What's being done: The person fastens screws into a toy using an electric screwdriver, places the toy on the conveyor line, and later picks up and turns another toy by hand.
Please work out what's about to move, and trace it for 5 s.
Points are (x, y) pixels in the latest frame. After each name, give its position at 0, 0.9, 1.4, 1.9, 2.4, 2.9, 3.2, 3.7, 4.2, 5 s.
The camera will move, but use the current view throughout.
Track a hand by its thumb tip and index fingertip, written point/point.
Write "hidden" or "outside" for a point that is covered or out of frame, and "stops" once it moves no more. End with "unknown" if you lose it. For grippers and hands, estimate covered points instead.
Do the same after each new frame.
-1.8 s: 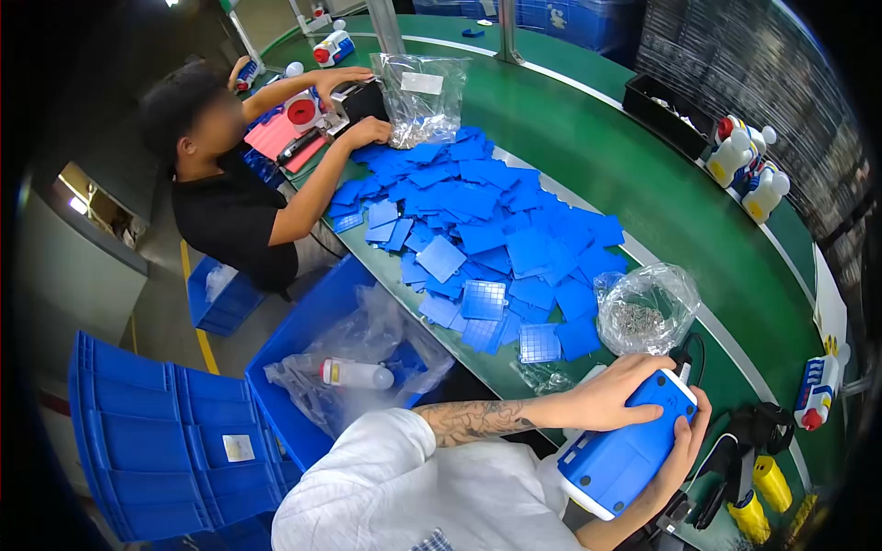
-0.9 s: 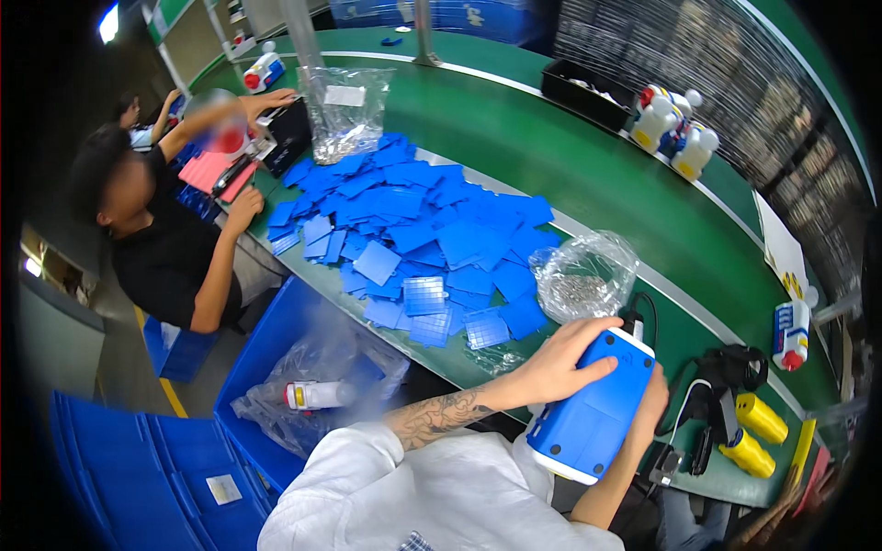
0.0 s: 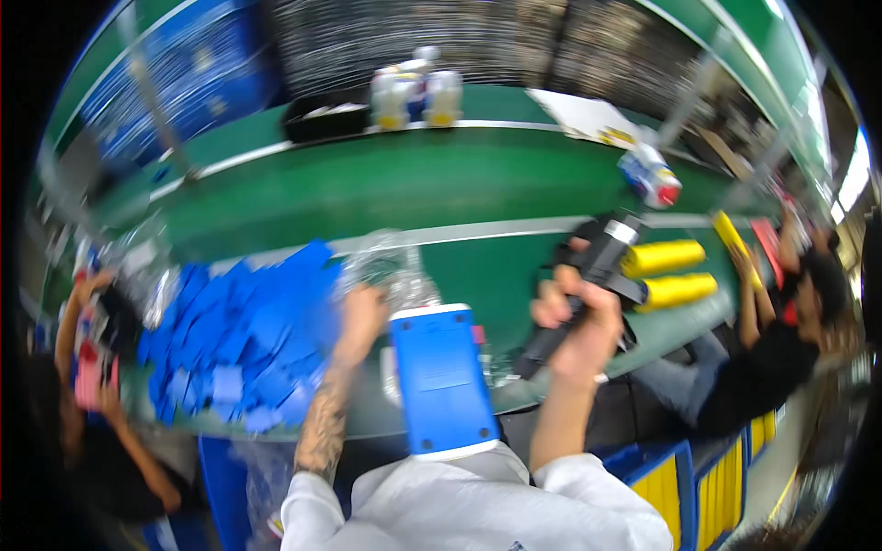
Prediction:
black electric screwdriver: (582, 292) (604, 308) (454, 381) (459, 365) (481, 259) (449, 237) (418, 239) (425, 240) (449, 230) (464, 229)
left hand: (379, 304)/(382, 296) (387, 314)/(373, 304) (424, 375)/(407, 356) (441, 366)/(427, 344) (452, 360)/(441, 320) (449, 358)/(439, 327) (447, 360)/(437, 332) (452, 360)/(439, 327) (451, 360)/(432, 315) (451, 360)/(432, 314)
right hand: (593, 288)/(582, 241) (624, 338)/(619, 252) (644, 421)/(658, 300) (619, 402)/(632, 270) (478, 267)/(512, 197) (464, 258)/(500, 190) (464, 266)/(510, 198) (468, 277)/(530, 196) (461, 254)/(498, 199) (431, 263)/(471, 204)

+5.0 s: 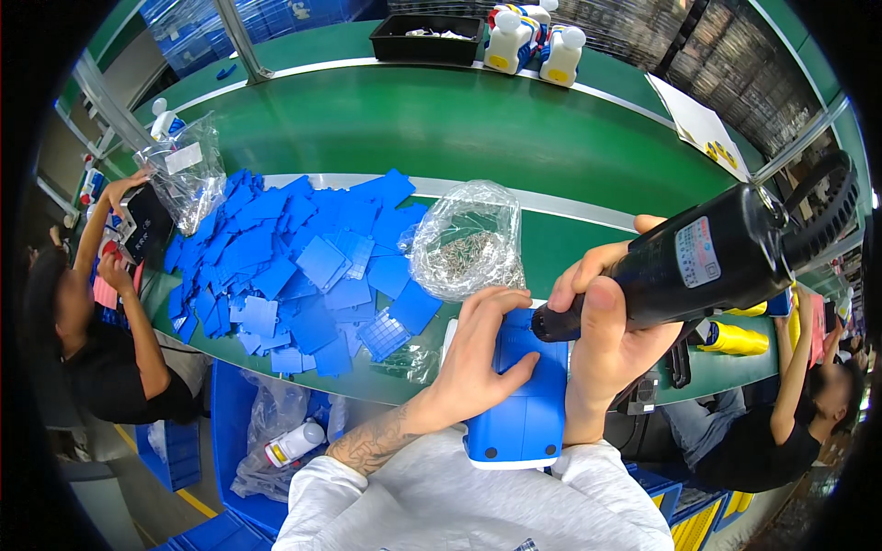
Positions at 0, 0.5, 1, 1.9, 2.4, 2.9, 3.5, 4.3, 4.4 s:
blue and white toy with red nozzle: (517, 384) (473, 383) (412, 394) (427, 432) (308, 462) (430, 171) (499, 88) (370, 292) (370, 292)
black electric screwdriver: (668, 269) (755, 359) (569, 287) (560, 298) (554, 307) stops
left hand: (529, 356)/(527, 302) (466, 348)/(462, 297) (428, 357)/(396, 293) (525, 419)/(577, 467) (487, 375)/(518, 398) (441, 392)/(444, 372) (436, 390)/(440, 376) (458, 379)/(456, 372) (448, 374)/(446, 366)
right hand: (593, 280)/(641, 211) (774, 353)/(782, 286) (553, 293)/(578, 281) (668, 326)/(628, 303) (657, 295)/(643, 239) (552, 136)/(585, 125) (557, 147)/(589, 127) (602, 221)/(607, 203) (601, 225)/(606, 210)

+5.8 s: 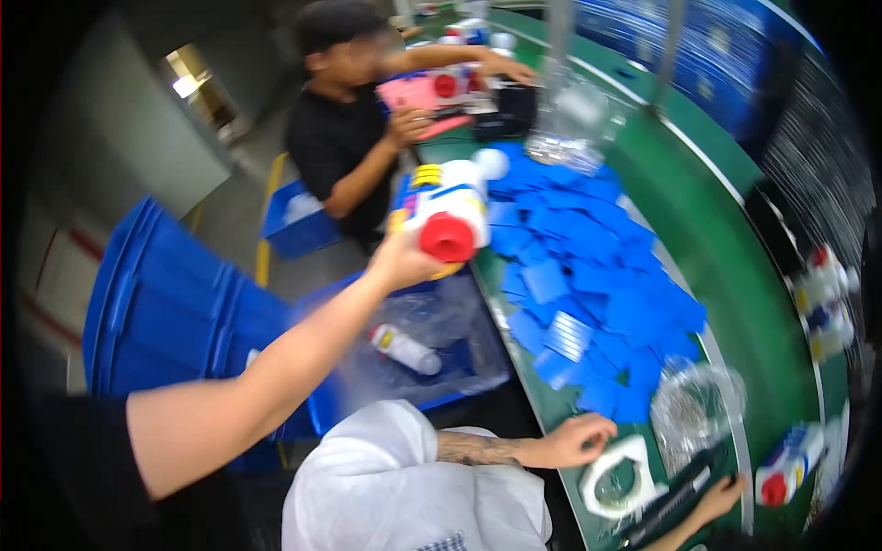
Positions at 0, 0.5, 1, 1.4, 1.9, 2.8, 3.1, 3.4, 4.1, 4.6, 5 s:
left hand: (596, 446)/(607, 433) (602, 444)/(616, 433) (600, 445)/(610, 433) (596, 444)/(606, 434) (578, 430)/(587, 420) (596, 445)/(607, 434) stops

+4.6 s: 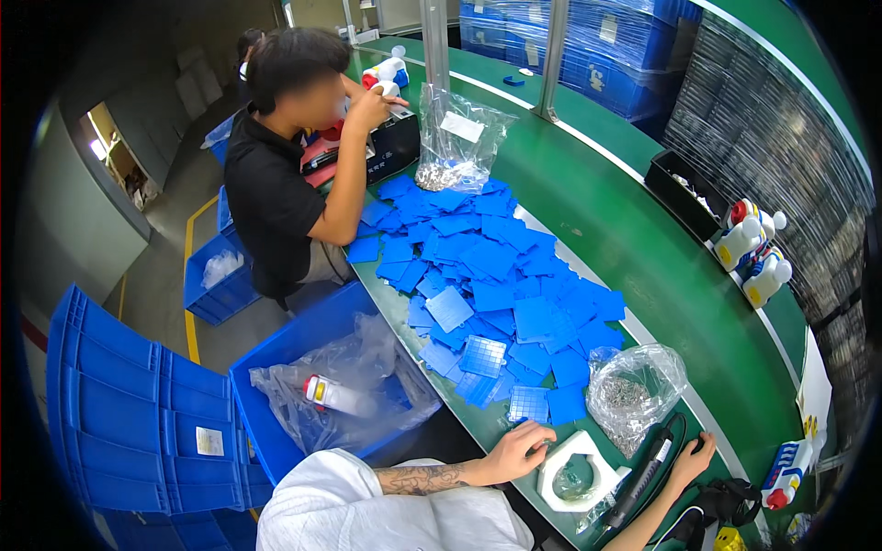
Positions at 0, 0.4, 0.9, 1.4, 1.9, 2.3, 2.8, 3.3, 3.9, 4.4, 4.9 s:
left hand: (544, 447)/(551, 437) (543, 447)/(550, 438) (543, 450)/(550, 442) (549, 447)/(553, 443) (550, 448)/(554, 445) (549, 450)/(555, 440) (542, 473)/(555, 459) outside/(609, 515) (556, 536)/(586, 502) (569, 534)/(600, 507) (552, 539)/(588, 511)

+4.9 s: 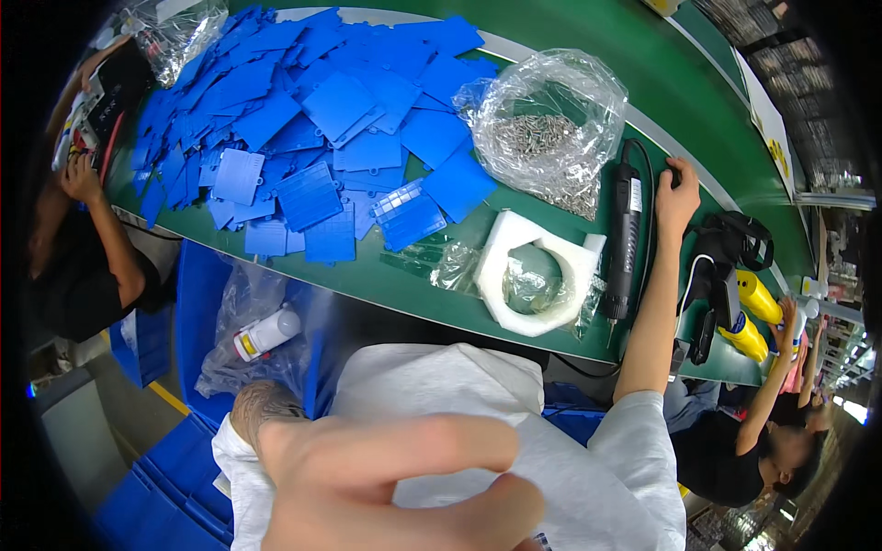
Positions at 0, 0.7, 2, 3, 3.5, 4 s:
left hand: (520, 532)/(563, 509) (501, 523)/(500, 487) (476, 284)/(478, 289) stops

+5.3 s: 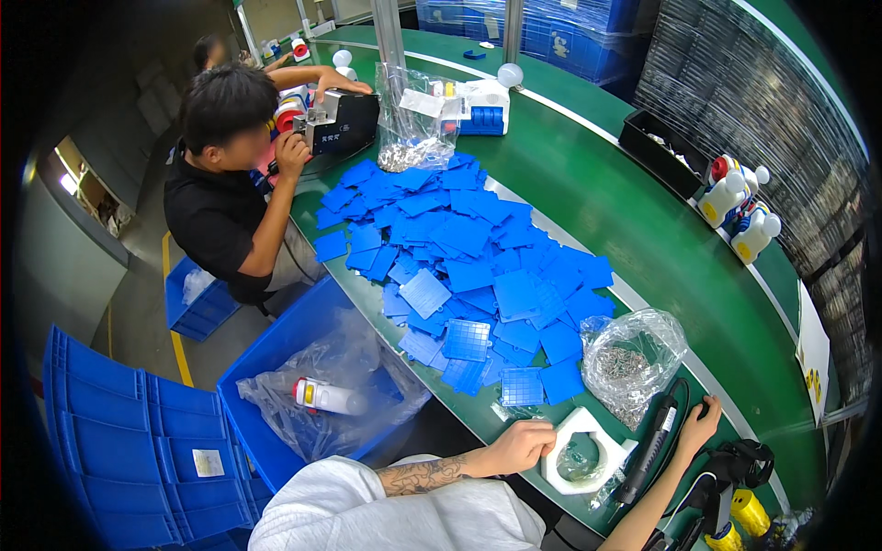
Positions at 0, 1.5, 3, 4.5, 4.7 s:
blue and white toy with red nozzle: (475, 109) (475, 109) (475, 109) (504, 162) (491, 167)
left hand: (541, 443)/(542, 448) (542, 440)/(542, 443) (543, 440)/(547, 444) (559, 447)/(560, 452) (562, 448)/(563, 451)
right hand: (701, 407)/(707, 400) (702, 405)/(707, 397) (703, 405)/(708, 397) (608, 197)/(595, 155) (611, 202)/(601, 162)

